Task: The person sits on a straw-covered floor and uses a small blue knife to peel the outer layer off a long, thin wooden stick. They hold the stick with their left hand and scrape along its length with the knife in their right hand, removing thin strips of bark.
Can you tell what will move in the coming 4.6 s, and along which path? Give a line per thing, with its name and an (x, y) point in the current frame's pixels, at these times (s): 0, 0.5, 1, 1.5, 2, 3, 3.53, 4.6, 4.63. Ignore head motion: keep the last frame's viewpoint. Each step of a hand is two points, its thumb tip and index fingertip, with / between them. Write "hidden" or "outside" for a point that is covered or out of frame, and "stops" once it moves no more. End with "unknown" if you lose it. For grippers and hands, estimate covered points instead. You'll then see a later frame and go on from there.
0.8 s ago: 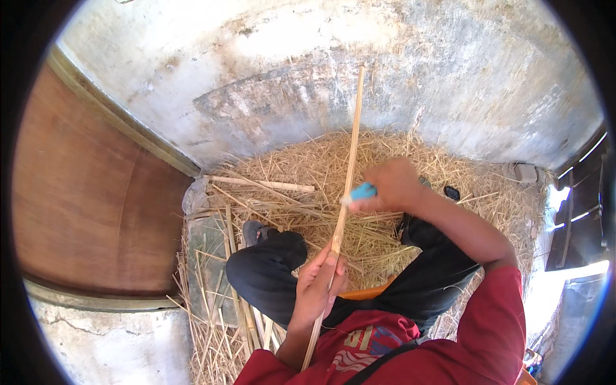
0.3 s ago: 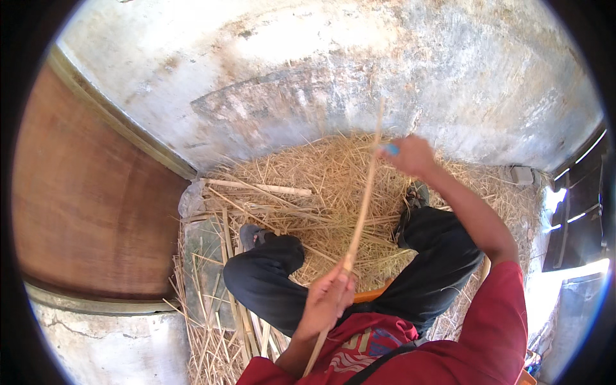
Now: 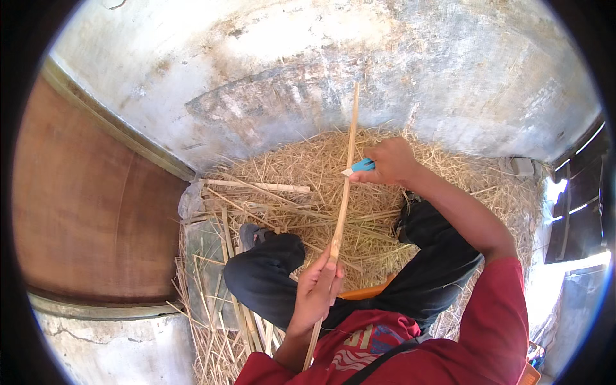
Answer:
long thin wooden stick: (341, 225) (336, 227) (359, 235) (352, 234) (359, 226) (362, 232) (369, 244) (480, 304) (476, 308)
small blue knife: (362, 167) (357, 176) (392, 124) (398, 125) (405, 127) (396, 119) (434, 115) hidden hidden
left hand: (330, 263)/(334, 241) (331, 271)/(332, 247) (343, 282)/(346, 259) (338, 287)/(346, 261) (339, 286)/(343, 259) (346, 288)/(347, 261) (351, 293)/(354, 267) (270, 312)/(261, 310) (281, 313)/(269, 309)
right hand: (350, 181)/(379, 167) (349, 180)/(376, 170) (376, 123)/(399, 129) (431, 103)/(435, 128) (381, 133)/(381, 111) (385, 118)/(387, 120) (413, 119)/(420, 134) (492, 275)/(497, 268) (488, 282)/(493, 275)

